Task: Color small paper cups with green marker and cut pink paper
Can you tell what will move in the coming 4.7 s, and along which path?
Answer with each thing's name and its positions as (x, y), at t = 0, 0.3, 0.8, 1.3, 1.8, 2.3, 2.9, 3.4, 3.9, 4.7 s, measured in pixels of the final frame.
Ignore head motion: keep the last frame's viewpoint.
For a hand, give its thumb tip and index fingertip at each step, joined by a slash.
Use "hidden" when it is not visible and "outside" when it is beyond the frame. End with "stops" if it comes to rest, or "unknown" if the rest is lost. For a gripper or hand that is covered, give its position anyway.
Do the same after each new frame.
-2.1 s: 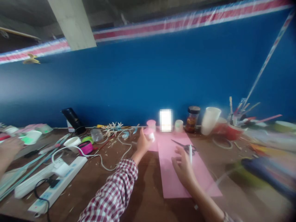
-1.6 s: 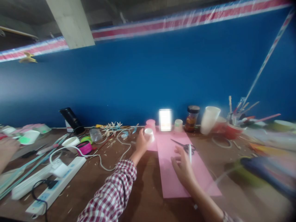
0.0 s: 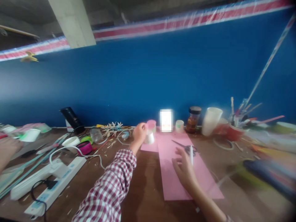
pink paper circle: (145, 127) (147, 131) (147, 132) (148, 132) (148, 131) (151, 133) (149, 133) (150, 133) (150, 134) (146, 136)
left hand: (145, 126)/(146, 125) (145, 131)/(147, 129) (146, 138)/(148, 130) (144, 133)/(143, 129) (143, 133)/(145, 132) (142, 137)/(148, 130) (150, 139)/(147, 128) (149, 135)/(149, 130) (153, 139)/(149, 128) (153, 143)/(141, 130)

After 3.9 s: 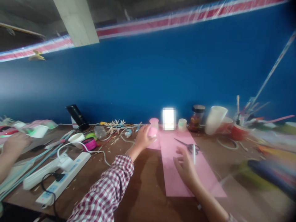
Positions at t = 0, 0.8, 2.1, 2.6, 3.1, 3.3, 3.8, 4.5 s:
pink paper circle: (152, 132) (149, 133) (146, 130) (151, 130) stops
left hand: (155, 137)/(151, 126) (155, 140)/(143, 128) (142, 130)/(144, 129) (148, 136)/(151, 130) (152, 135)/(154, 132) (150, 135)/(153, 132) (151, 136)/(150, 127) (151, 136)/(153, 128)

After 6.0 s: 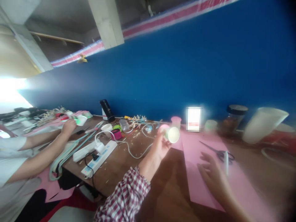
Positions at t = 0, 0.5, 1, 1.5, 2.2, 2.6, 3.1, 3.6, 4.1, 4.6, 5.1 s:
small white paper cup: (172, 134) (165, 137) (164, 136) (165, 144) (163, 126) (163, 119) (163, 122) (165, 124) (163, 121) (165, 124) (163, 121)
pink paper circle: (164, 129) (162, 129) (161, 130) (158, 137) (162, 121) (162, 115) (162, 117) (164, 120) (161, 116) (164, 120) (162, 116)
left hand: (167, 130)/(166, 127) (160, 133)/(163, 129) (158, 134)/(161, 130) (165, 143)/(163, 133) (163, 128)/(162, 119) (164, 122)/(161, 113) (165, 123)/(164, 115) (166, 126)/(164, 118) (165, 122)/(162, 114) (166, 126)/(164, 117) (165, 124)/(162, 114)
right hand: (199, 163)/(201, 153) (198, 163)/(200, 154) (198, 163)/(199, 154) (197, 164)/(199, 155) (196, 163)/(197, 155) (195, 164)/(195, 155) (194, 166)/(194, 156) stops

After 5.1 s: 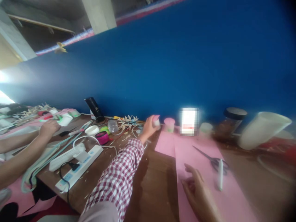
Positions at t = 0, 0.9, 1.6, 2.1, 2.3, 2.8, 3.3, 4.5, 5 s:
left hand: (158, 127)/(155, 116) (158, 127)/(159, 118) (157, 127)/(159, 119) (155, 126)/(159, 118) (155, 126)/(158, 118) (156, 126)/(154, 116) (149, 125)/(148, 121) outside outside
right hand: (186, 180)/(185, 167) (186, 180)/(185, 166) (186, 180)/(185, 166) (187, 180)/(186, 166) (187, 179)/(185, 166) (187, 180)/(185, 166) (184, 188)/(178, 177) unknown

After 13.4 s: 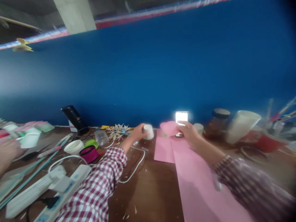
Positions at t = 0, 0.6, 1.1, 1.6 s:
pink paper circle: (170, 128) (153, 127) stops
right hand: (177, 127)/(177, 122) (157, 127)/(158, 124) (157, 128)/(159, 125) (159, 134)/(164, 128)

